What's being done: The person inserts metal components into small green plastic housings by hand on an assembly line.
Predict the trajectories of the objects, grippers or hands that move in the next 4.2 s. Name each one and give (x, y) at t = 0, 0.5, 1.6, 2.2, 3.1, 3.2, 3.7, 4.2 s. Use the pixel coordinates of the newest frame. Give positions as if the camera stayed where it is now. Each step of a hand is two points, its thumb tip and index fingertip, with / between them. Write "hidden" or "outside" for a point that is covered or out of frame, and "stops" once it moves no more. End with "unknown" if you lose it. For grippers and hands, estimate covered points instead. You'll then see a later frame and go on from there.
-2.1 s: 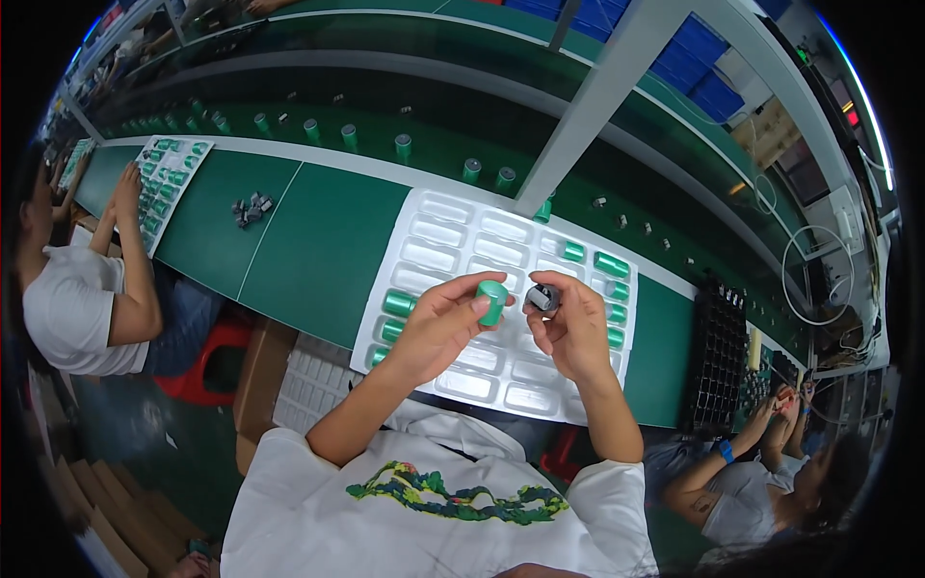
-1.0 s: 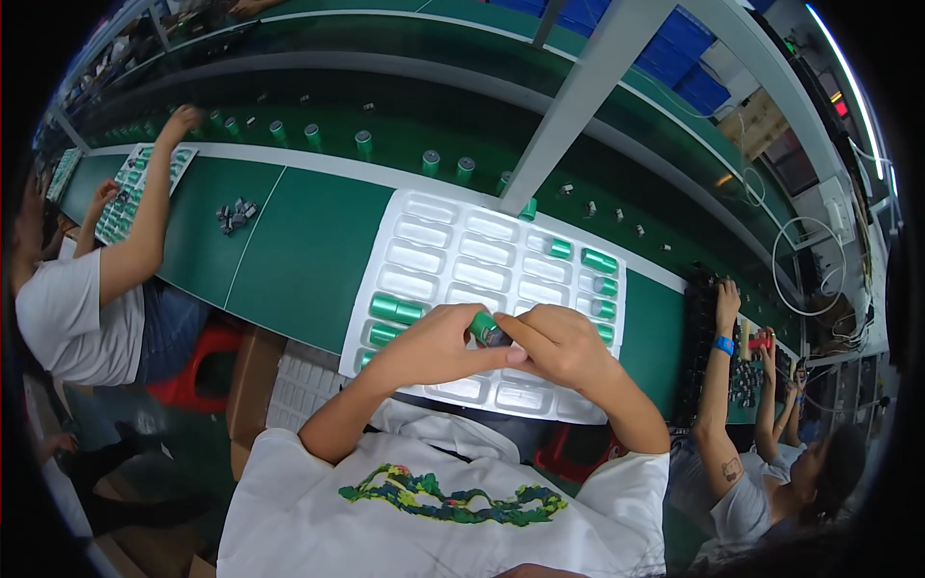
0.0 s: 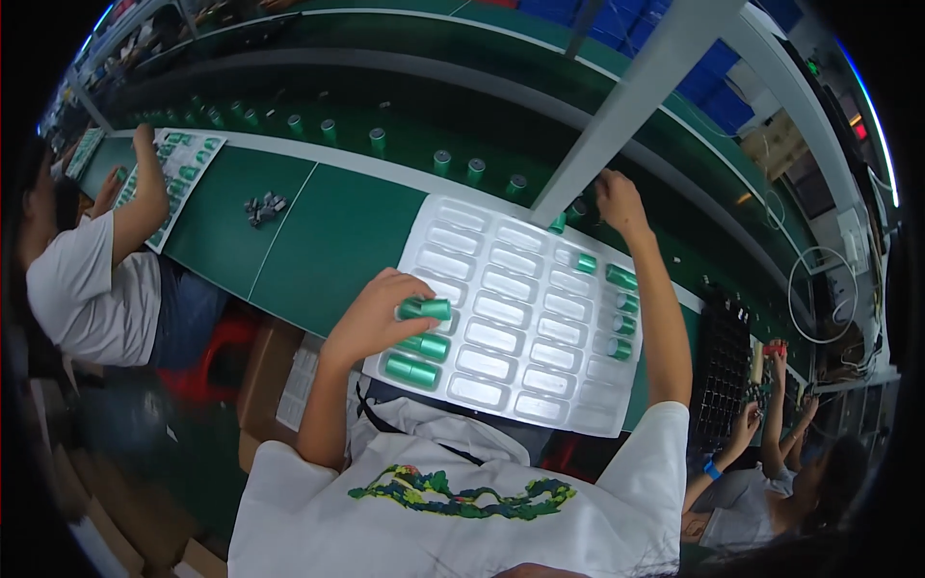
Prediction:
green plastic housing: (435, 309) (441, 300) (498, 321) (503, 320) (488, 320) (489, 306) hidden hidden
green plastic housing: (409, 308) (409, 308) (409, 308) (409, 308) (409, 308) (409, 308) (415, 313) (467, 313)
gray metal component: hidden hidden (520, 327) (515, 327) (492, 328) (499, 316) hidden hidden
left hand: (429, 326)/(428, 299) (449, 312)/(463, 279) (493, 324)/(502, 301) (489, 304)/(512, 290) (509, 337)/(516, 316) (504, 331)/(498, 297) (425, 321)/(427, 303) (455, 308)/(471, 287)
right hand: (598, 183)/(596, 173) (601, 168)/(600, 157) (514, 344)/(526, 313) (510, 346)/(523, 314) (501, 343)/(501, 317) (504, 333)/(504, 304) (596, 226)/(609, 216) (553, 192)/(552, 183)

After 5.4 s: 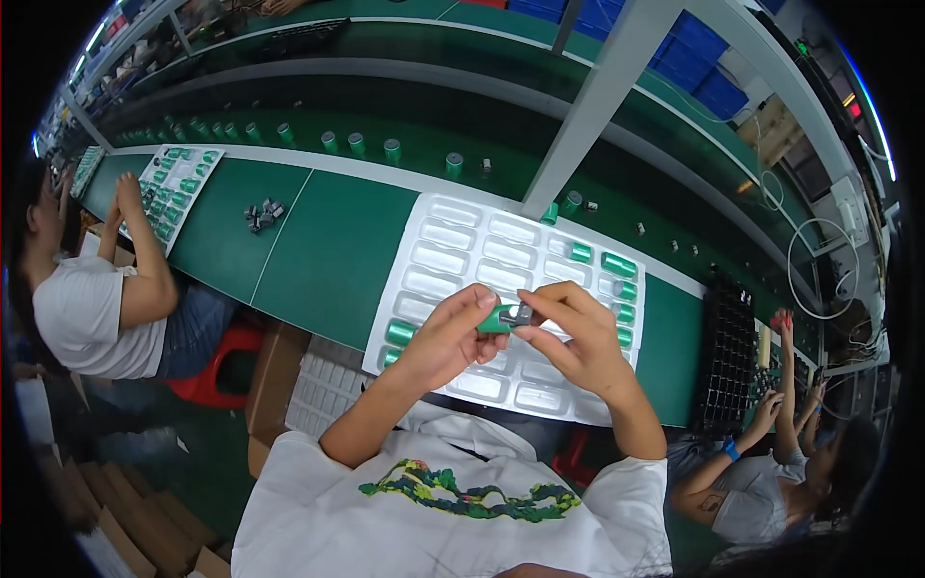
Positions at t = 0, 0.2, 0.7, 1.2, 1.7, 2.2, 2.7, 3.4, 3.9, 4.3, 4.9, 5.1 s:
green plastic housing: (494, 319) (490, 324) (489, 311) (490, 311) (537, 234) hidden hidden hidden hidden (497, 173) stops
green plastic housing: (431, 339) (431, 339) (431, 339) (431, 339) (431, 339) (424, 342) (422, 303) (492, 308) (491, 305) (485, 293) (473, 294) (475, 300)
gray metal component: (520, 314) (509, 323) (499, 310) (498, 323) (548, 243) hidden hidden hidden hidden hidden (477, 160) (477, 160)
gray metal component: hidden hidden hidden hidden hidden hidden hidden (523, 306) (507, 310) (495, 304) (478, 307) (478, 313)
left hand: (487, 296)/(493, 310) (484, 299)/(491, 314) (483, 289)/(494, 306) (520, 328)/(520, 299) (479, 336)/(466, 281) (415, 351)/(422, 329) (422, 325)/(427, 291) (477, 310)/(493, 289) (487, 313)/(496, 290) (504, 315)/(499, 275) (498, 311)/(491, 276) (507, 322)/(503, 282)
right hand: (524, 336)/(521, 296) (518, 345)/(513, 304) (518, 334)/(510, 299) (513, 342)/(515, 302) (546, 260)/(553, 236) (558, 197)/(558, 170) (587, 170)/(586, 159) (521, 331)/(528, 301) (514, 332)/(517, 301) (508, 324)/(516, 293) (499, 326)/(501, 301) (496, 328)/(506, 300)

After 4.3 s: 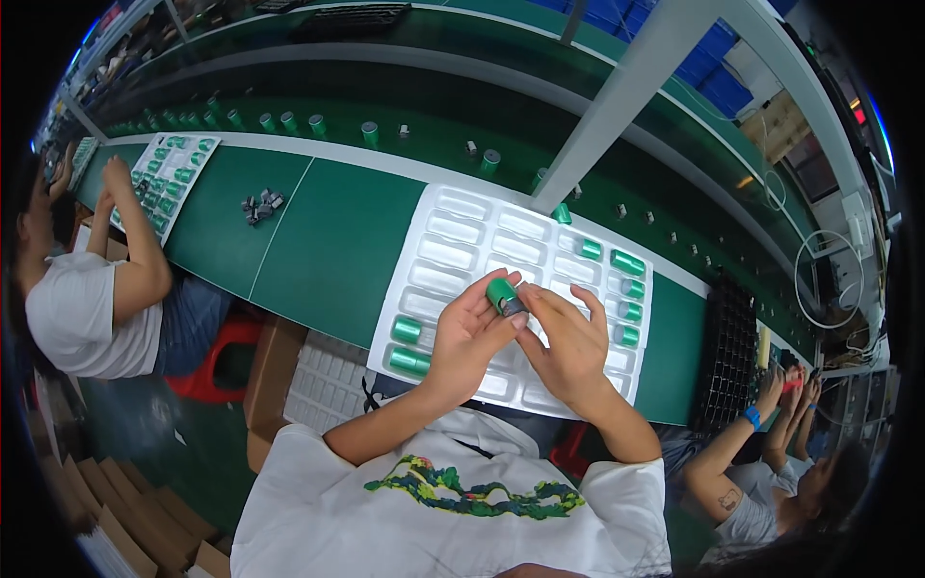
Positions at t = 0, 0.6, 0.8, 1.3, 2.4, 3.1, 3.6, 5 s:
green plastic housing: (500, 295) (488, 296) (490, 302) (615, 208) (516, 175) stops
green plastic housing: (406, 329) (406, 329) (406, 329) (407, 335) (459, 301) (499, 333) (491, 338) (619, 212)
gray metal component: (512, 308) (494, 310) (494, 316) hidden (598, 192) (598, 192) hidden hidden
gray metal component: hidden hidden hidden hidden (644, 227) (527, 326) (513, 342) (627, 207)
left hand: (516, 315)/(510, 273) (510, 312)/(503, 274) (518, 322)/(514, 281) (424, 352)/(425, 323) (462, 298)/(464, 263) (490, 306)/(520, 311) (490, 308)/(498, 328) (423, 365)/(419, 337)
right hand: (520, 324)/(530, 294) (509, 325)/(514, 301) (507, 328)/(519, 301) (607, 204)/(618, 195) (655, 232)/(646, 212) (536, 347)/(538, 314) (524, 362)/(521, 333) (619, 208)/(627, 201)

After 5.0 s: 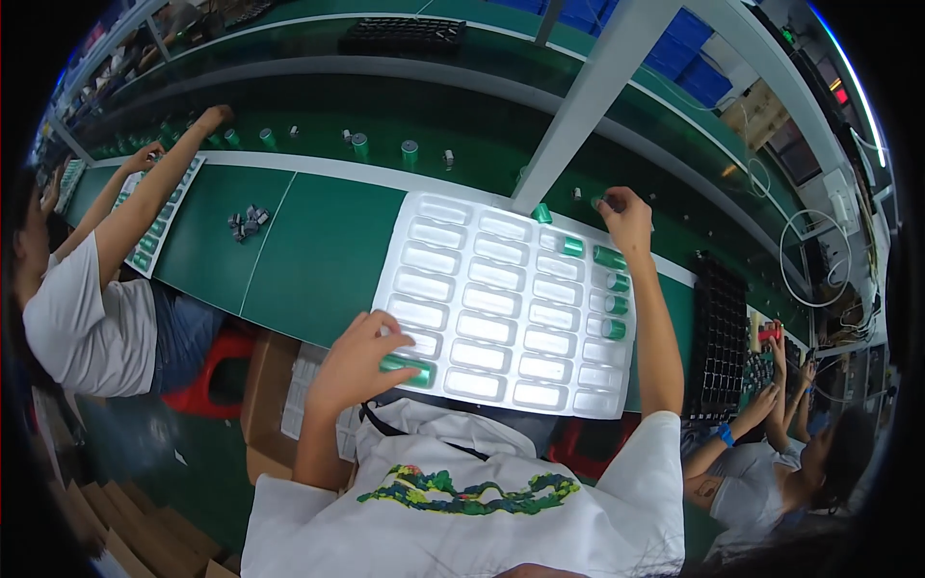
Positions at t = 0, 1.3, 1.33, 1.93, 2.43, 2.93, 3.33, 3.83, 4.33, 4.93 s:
green plastic housing: (601, 208) (459, 185) stops
green plastic housing: (419, 373) (494, 333) (484, 329) (447, 381) (452, 405) (492, 389) (510, 382) (513, 378) (505, 361) (608, 219)
gray metal component: hidden (457, 473) (457, 473) (456, 428) (455, 404) (526, 406) (532, 387) (524, 391) (500, 378) (614, 217)
left hand: (414, 369)/(409, 342) (474, 335)/(476, 322) (460, 332)/(462, 318) (420, 384)/(423, 362) (429, 402)/(435, 382) (474, 394)/(479, 363) (498, 392)/(502, 360) (501, 387)/(505, 356) (512, 386)/(511, 341) (425, 376)/(433, 338)
right hand: (601, 204)/(609, 196) (523, 319)/(521, 301) (536, 323)/(534, 305) (482, 417)/(485, 406) (461, 418)/(453, 400) (530, 418)/(545, 380) (530, 405)/(547, 376) (526, 406)/(558, 364) (509, 392)/(533, 360) (605, 222)/(614, 202)

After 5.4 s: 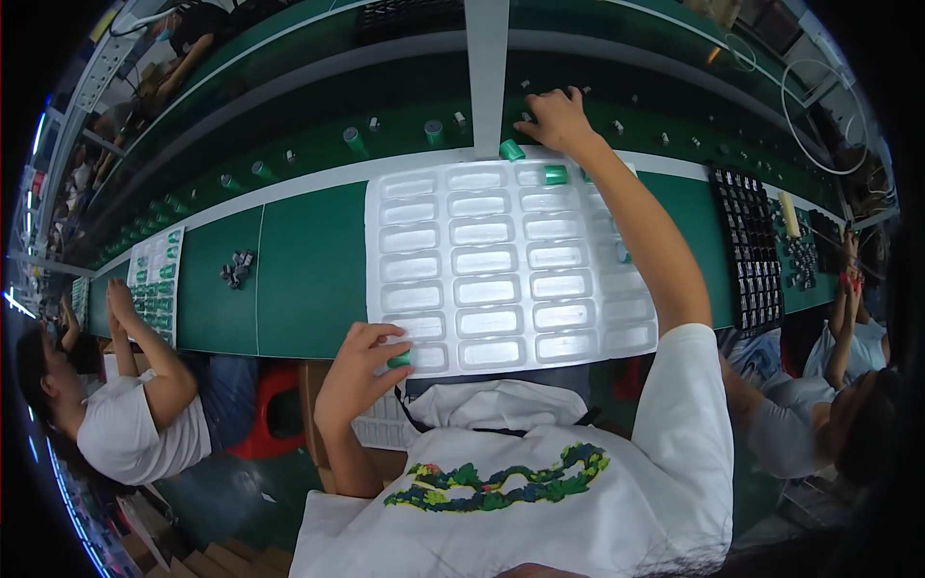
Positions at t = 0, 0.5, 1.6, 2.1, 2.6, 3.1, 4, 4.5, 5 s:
green plastic housing: (473, 129) (387, 137) stops
green plastic housing: (399, 355) (435, 339) (475, 340) (484, 325) (500, 335) (653, 169) (611, 149) (591, 141) (591, 141)
gray metal component: (575, 126) (555, 121) hidden hidden hidden hidden hidden hidden hidden
gray metal component: hidden (585, 109) (491, 345) (494, 332) hidden hidden hidden hidden hidden
gray metal component: hidden hidden hidden hidden hidden hidden hidden (629, 118) (599, 154)
left hand: (408, 373)/(409, 344) (438, 350)/(441, 313) (451, 312)/(473, 323) (519, 330)/(502, 316) (518, 319)/(521, 317) (526, 355)/(528, 315) (535, 317)/(539, 281) (559, 188)/(566, 164) (554, 167)/(565, 167)
right hand: (527, 123)/(536, 108) (591, 113)/(579, 105) (517, 347)/(505, 332) (519, 349)/(503, 325) (520, 346)/(504, 317) (648, 164)/(651, 152) (576, 124)/(588, 113) (627, 117)/(621, 110) (600, 158)/(596, 139)

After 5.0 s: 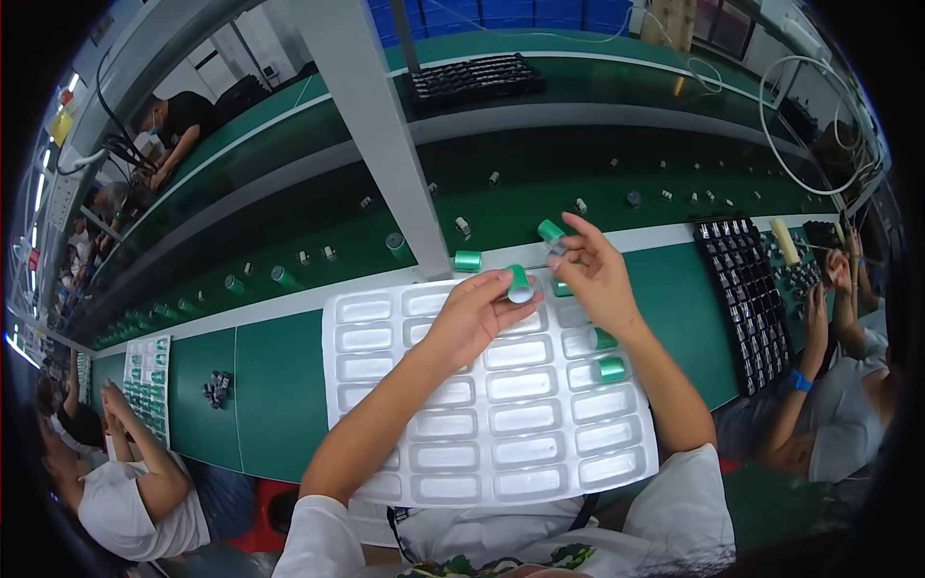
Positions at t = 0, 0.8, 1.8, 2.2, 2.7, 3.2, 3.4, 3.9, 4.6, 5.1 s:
green plastic housing: (551, 231) (551, 231) (551, 231) (551, 231) (551, 231) (550, 225) (528, 185) (504, 199) (465, 221) (465, 221)
green plastic housing: (517, 283) (506, 267) (514, 284) (516, 299) (549, 189) (525, 199) (525, 199) (525, 199) (525, 199) hidden
green plastic housing: (467, 262) (467, 262) (467, 262) (467, 262) hidden hidden hidden hidden (478, 254) (536, 351)
gray metal component: (556, 250) (551, 258) (528, 283) (527, 304) (549, 178) (529, 190) hidden hidden hidden hidden
gray metal component: hidden hidden hidden hidden hidden hidden hidden hidden (543, 228) (509, 250)
left hand: (505, 276)/(520, 272) (493, 259)/(505, 257) (507, 262)/(524, 293) (544, 310)/(542, 319) (497, 278)/(496, 248) (493, 278)/(495, 253) (493, 277)/(494, 255) (499, 282)/(500, 266) (494, 266)/(501, 254) (517, 281)/(518, 259)
right hand: (557, 255)/(552, 231) (552, 276)/(555, 243) (537, 301)/(535, 274) (528, 329)/(527, 296) (541, 193)/(548, 172) (553, 229)/(554, 205) (535, 193)/(538, 166) (480, 207)/(471, 183) (554, 222)/(545, 209) (514, 257)/(512, 231)

